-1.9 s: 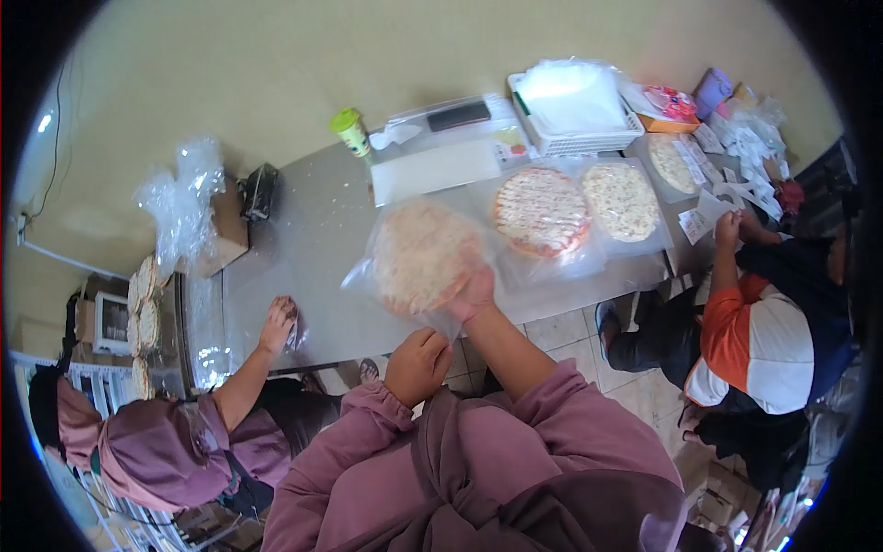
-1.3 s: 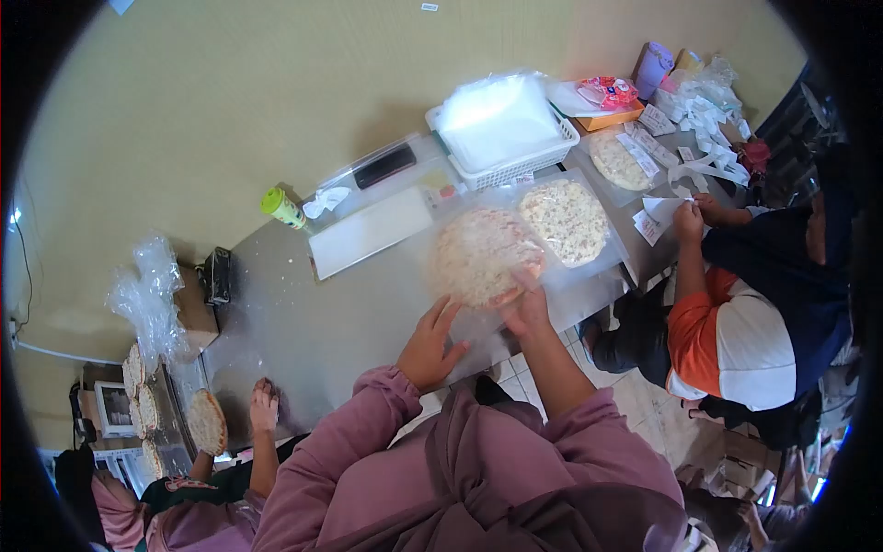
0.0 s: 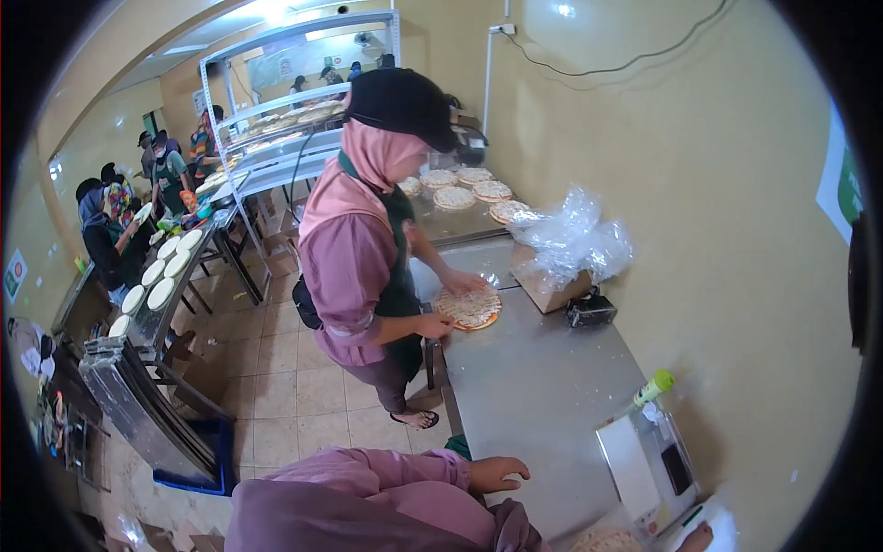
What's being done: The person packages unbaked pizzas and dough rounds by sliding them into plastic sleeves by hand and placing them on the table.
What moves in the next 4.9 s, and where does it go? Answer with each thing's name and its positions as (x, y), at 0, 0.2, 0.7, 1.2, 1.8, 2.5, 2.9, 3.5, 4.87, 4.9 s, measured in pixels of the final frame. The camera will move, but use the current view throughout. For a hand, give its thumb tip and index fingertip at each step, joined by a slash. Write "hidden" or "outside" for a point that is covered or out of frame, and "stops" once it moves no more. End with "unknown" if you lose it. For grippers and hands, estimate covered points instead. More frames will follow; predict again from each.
large unbaked pizza: (469, 305) (469, 305) (469, 305) (469, 305) (469, 305) (469, 305) (469, 305) (469, 305) (524, 380) (526, 386)
clear plastic sleeve: hidden (659, 451) (467, 457) (428, 449) (450, 427) (427, 450) (433, 452) (426, 443) (389, 426) (390, 425)
left hand: (517, 489)/(528, 480) (512, 467)/(526, 449) (439, 448)/(477, 425) (412, 442)/(454, 420) (426, 419)/(426, 419) (445, 446)/(436, 438) (424, 435)/(443, 434) (378, 432)/(411, 421) (333, 425)/(366, 403) (334, 423)/(367, 402)
right hand: (697, 525)/(693, 529) (662, 472)/(660, 474) (503, 485)/(498, 489) (466, 478)/(461, 481) (529, 448)/(537, 441) (461, 444)/(465, 449) (459, 452)/(459, 440) (530, 447)/(529, 445) (534, 395)/(535, 397) (536, 397)/(538, 399)

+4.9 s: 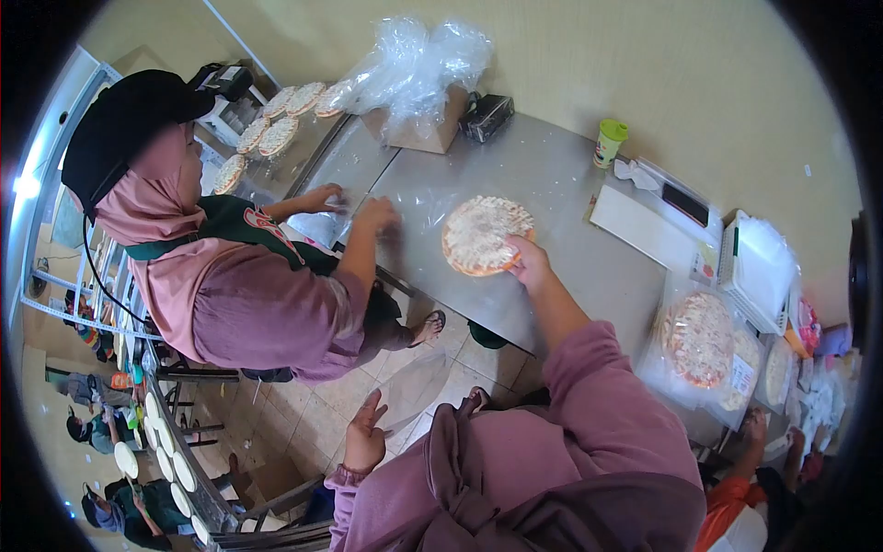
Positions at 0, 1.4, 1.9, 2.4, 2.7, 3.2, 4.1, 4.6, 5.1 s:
large unbaked pizza: (488, 235) hidden hidden (555, 325) (565, 314) (574, 297) (549, 303) (623, 296) (716, 345)
clear plastic sleeve: (414, 391) (550, 248) (542, 257) (536, 261) (535, 268) (537, 281) (542, 297) (613, 292) (705, 345)
left hand: (374, 438)/(376, 393) (527, 259)/(556, 231) (499, 284)/(547, 272) (500, 291)/(505, 282) (509, 308)/(508, 304) (541, 337)/(540, 334) (536, 364)/(535, 359) (581, 380)/(584, 374) (634, 378)/(637, 376)

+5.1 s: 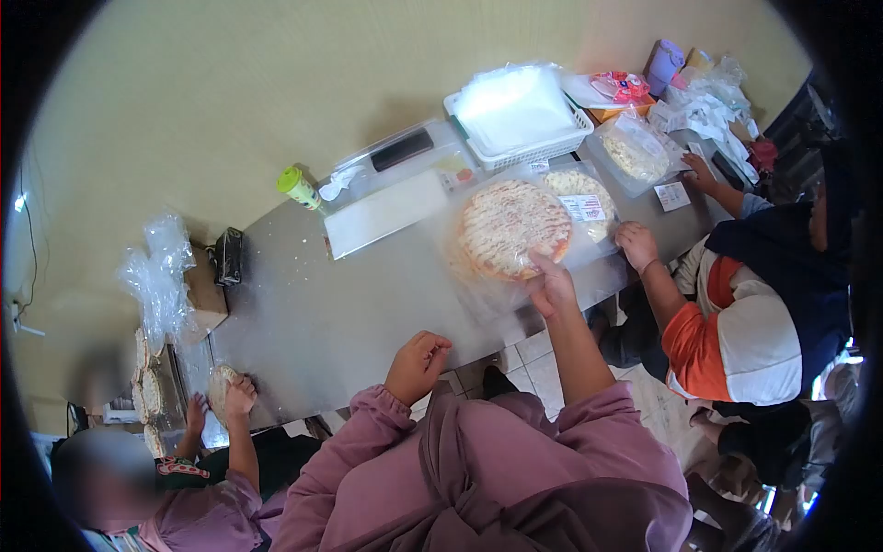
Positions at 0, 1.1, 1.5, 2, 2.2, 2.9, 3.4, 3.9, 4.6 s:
small unbaked pizza: (225, 393) (225, 393) (225, 393) (225, 393) (225, 393) (225, 393) (225, 393) (225, 393) (280, 363)
clear plastic sleeve: hidden (513, 114) (466, 120) (354, 424) (326, 415) (322, 508) (332, 504) (354, 484) (352, 474)
left hand: (444, 352)/(447, 347) (400, 357)/(401, 350) (388, 366)/(382, 348) (346, 442)/(347, 424) (310, 452)/(317, 447) (324, 504)/(317, 506) (338, 518)/(318, 504) (362, 513)/(339, 495) (353, 513)/(332, 492)
right hand: (535, 252)/(534, 235) (509, 141)/(518, 140) (458, 157)/(467, 158) (355, 401)/(365, 406) (340, 362)/(343, 366) (304, 502)/(302, 496) (312, 486)/(291, 483) (337, 401)/(329, 392) (296, 348)/(299, 342)

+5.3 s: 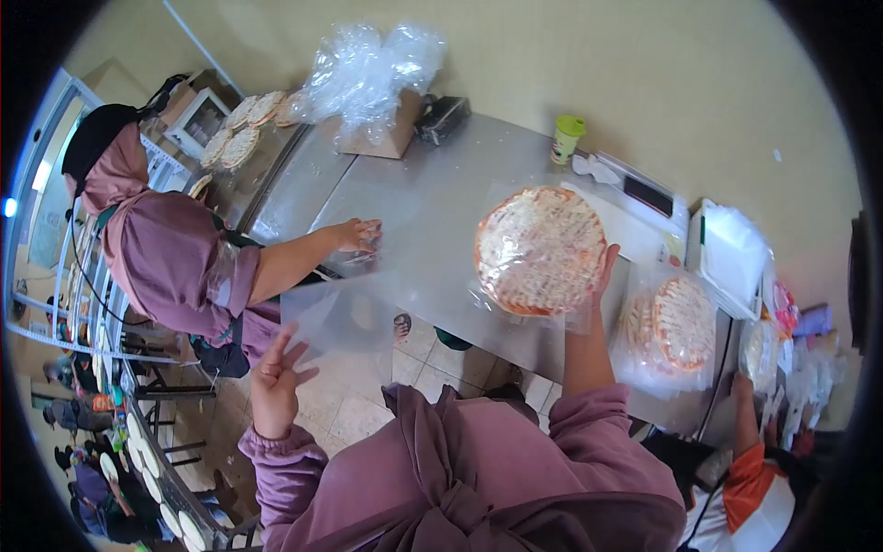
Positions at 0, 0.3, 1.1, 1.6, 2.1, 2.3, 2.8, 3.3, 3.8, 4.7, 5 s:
small unbaked pizza: (541, 251) (567, 314) (516, 367) (538, 340) (515, 310) (509, 312) (556, 313) (749, 371) (717, 368) stops
clear plastic sleeve: (338, 331) (394, 287) (527, 300) (507, 290) (501, 294) (503, 305) (552, 306) (746, 373) (715, 373) stops
left hand: (295, 377)/(292, 329) (359, 310)/(362, 253) (474, 302)/(517, 287) (475, 321)/(477, 313) (483, 355)/(478, 351) (484, 370)/(479, 367) (537, 402)/(537, 397) (606, 385)/(610, 382) (608, 350)/(609, 348) unknown
right hand: (592, 244)/(563, 223) (606, 298)/(579, 271) (569, 343)/(540, 325) (575, 324)/(549, 304) (567, 308)/(544, 286) (547, 325)/(533, 300) (590, 328)/(575, 306) (757, 408)/(759, 383) (744, 407)/(760, 417) unknown

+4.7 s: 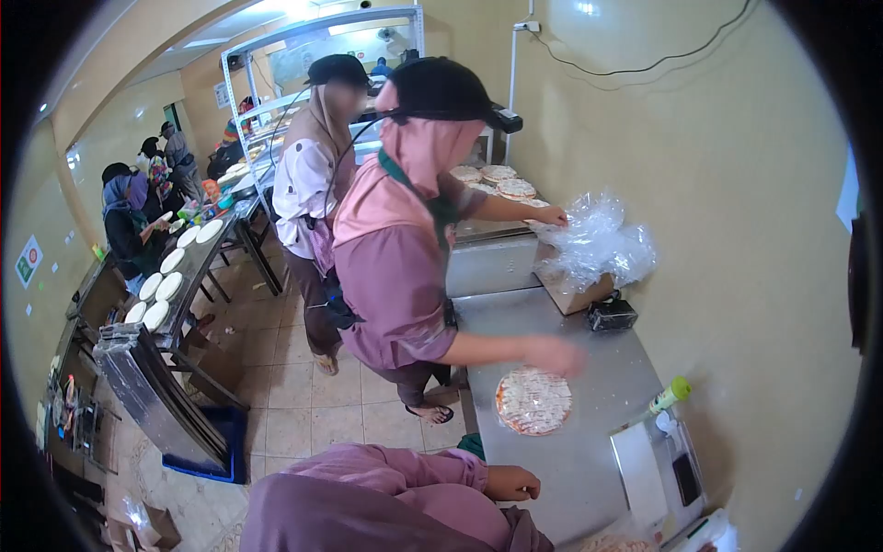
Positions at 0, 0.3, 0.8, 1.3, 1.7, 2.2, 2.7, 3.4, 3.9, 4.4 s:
small unbaked pizza: (534, 400) (534, 400) (534, 400) (534, 400) (534, 400) (534, 400) (535, 396) (541, 392) (596, 435) hidden
clear plastic sleeve: hidden (593, 482) (485, 428) (430, 416) (433, 446) (428, 440) (403, 437) (395, 418) (425, 399) (557, 422)

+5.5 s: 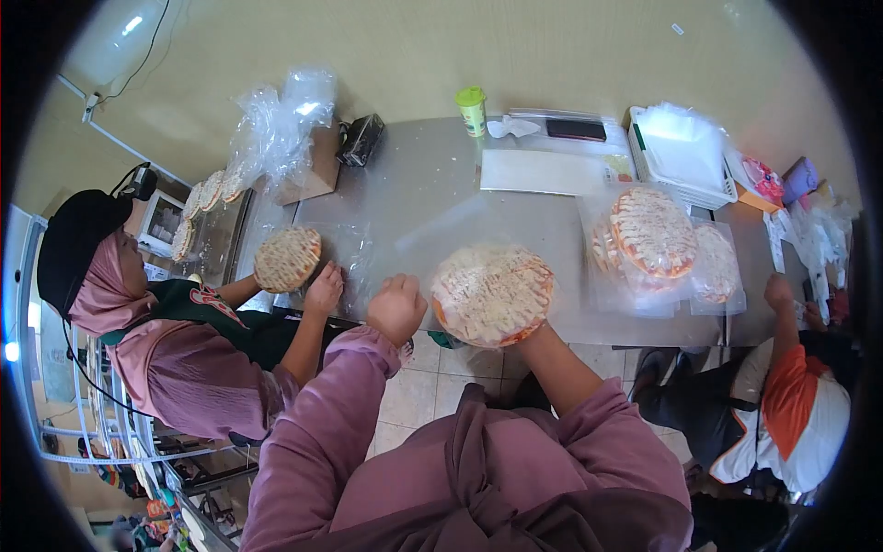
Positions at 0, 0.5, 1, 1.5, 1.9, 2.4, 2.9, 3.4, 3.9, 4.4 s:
small unbaked pizza: (493, 294) (475, 282) (496, 274) (742, 235) (721, 261) (710, 264) stops
clear plastic sleeve: (448, 248) (456, 272) (491, 273) (739, 238) (721, 266) (711, 269) stops
clear plastic sleeve: hidden hidden hidden hidden hidden hidden (671, 160) (575, 111) (422, 356) (322, 407)
left hand: (418, 297)/(416, 292) (457, 333)/(450, 332) (506, 351)/(499, 348) (572, 317)/(568, 314) (567, 307)/(566, 302) (565, 295)/(564, 291) (520, 319)/(520, 313) (464, 335)/(450, 303) (373, 387)/(379, 368) (312, 393)/(311, 396)
right hand: (520, 266)/(486, 259) (514, 261)/(486, 250) (512, 282)/(503, 266) (752, 272)/(755, 254) (730, 289)/(726, 282) (738, 189)/(742, 179) (674, 180)/(675, 183) (610, 128)/(609, 130) (443, 311)/(450, 310) (364, 319)/(355, 294)

